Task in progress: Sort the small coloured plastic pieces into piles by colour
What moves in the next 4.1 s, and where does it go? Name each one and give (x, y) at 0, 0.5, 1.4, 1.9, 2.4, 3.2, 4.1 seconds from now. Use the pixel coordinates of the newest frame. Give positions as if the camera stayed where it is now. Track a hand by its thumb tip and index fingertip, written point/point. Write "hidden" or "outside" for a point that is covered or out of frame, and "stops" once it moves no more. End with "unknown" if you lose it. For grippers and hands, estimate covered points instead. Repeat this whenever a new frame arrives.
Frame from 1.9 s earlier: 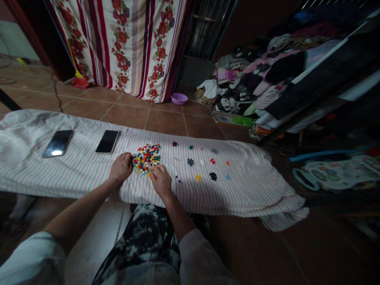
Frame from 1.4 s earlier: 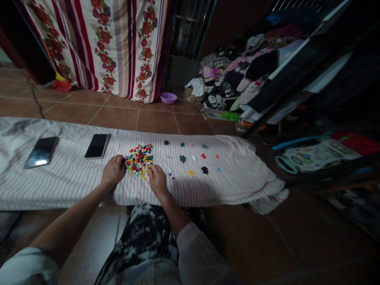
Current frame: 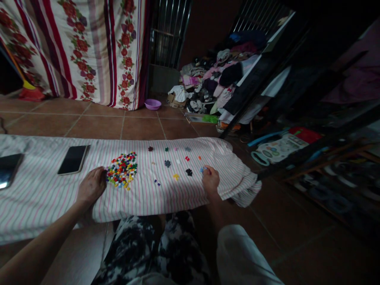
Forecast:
left hand: (105, 176)/(107, 171) (101, 181)/(101, 179) (102, 196)/(101, 186) stops
right hand: (206, 169)/(204, 167) (206, 173)/(203, 169) (206, 174)/(204, 168) (206, 174)/(206, 168) (170, 166)/(169, 164) (128, 178)/(122, 179) (124, 183)/(119, 185)

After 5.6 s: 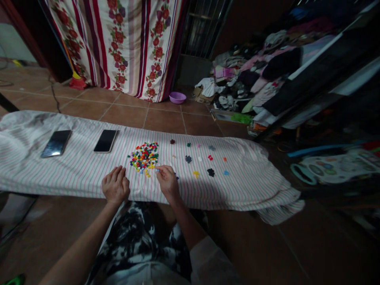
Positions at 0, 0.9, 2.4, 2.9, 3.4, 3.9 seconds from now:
light blue plastic piece: (156, 169) (207, 172) (227, 173) hidden hidden hidden
right hand: (158, 172)/(155, 169) (210, 174)/(207, 170) (226, 174)/(225, 171) (227, 175)/(225, 170) (222, 171)/(220, 165) (152, 172)/(146, 169)

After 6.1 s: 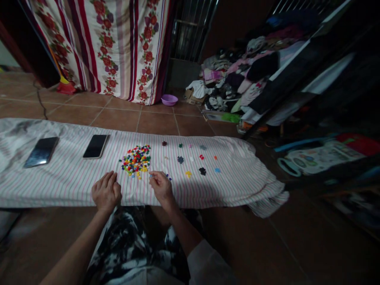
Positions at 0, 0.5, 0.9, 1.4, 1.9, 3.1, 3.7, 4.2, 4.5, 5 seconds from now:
light blue plastic piece: hidden (199, 172) (221, 173) (220, 172) (219, 172) hidden hidden hidden hidden hidden
yellow plastic piece: hidden hidden hidden hidden hidden hidden (146, 171) (146, 170) (158, 168) (188, 172)

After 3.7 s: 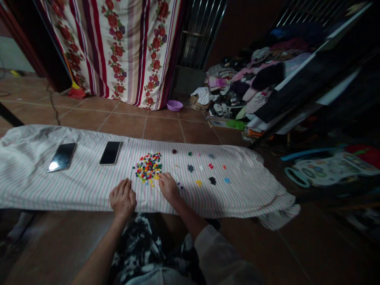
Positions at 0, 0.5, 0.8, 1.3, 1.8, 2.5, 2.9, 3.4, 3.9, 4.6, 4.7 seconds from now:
yellow plastic piece: (159, 178) (159, 178) (171, 177) (199, 181) (199, 183) (198, 185) (197, 184) hidden hidden hidden hidden
right hand: (161, 180)/(157, 176) (160, 181)/(157, 179) (174, 179)/(169, 176) (201, 182)/(196, 180) (199, 185)/(195, 181) (198, 185)/(193, 184) (197, 185)/(193, 183) (204, 185)/(199, 179) (202, 182)/(197, 177) (181, 187)/(178, 183) (181, 186)/(177, 182)

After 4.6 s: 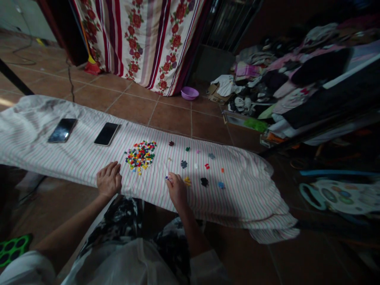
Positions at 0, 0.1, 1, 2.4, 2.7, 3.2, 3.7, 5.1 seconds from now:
white plastic piece: hidden hidden hidden hidden (151, 166) (151, 166) (170, 161) (197, 165)
left hand: (118, 174)/(121, 165) (118, 174)/(121, 165) (118, 173)/(121, 165) (118, 164)/(120, 161) stops
right hand: (168, 180)/(167, 176) (168, 179)/(166, 175) (151, 168)/(148, 164) (153, 170)/(149, 165) (152, 170)/(148, 167) (153, 169)/(148, 167) (173, 167)/(169, 163) (201, 168)/(197, 164)

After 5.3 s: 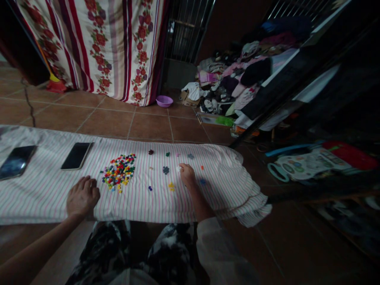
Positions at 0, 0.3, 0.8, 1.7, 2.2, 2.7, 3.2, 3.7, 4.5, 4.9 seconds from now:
right hand: (183, 170)/(178, 166) (182, 169)/(177, 165) (182, 170)/(177, 164) (162, 170)/(156, 166) (130, 178)/(126, 177) (131, 178)/(129, 176) (131, 178)/(129, 178) stops

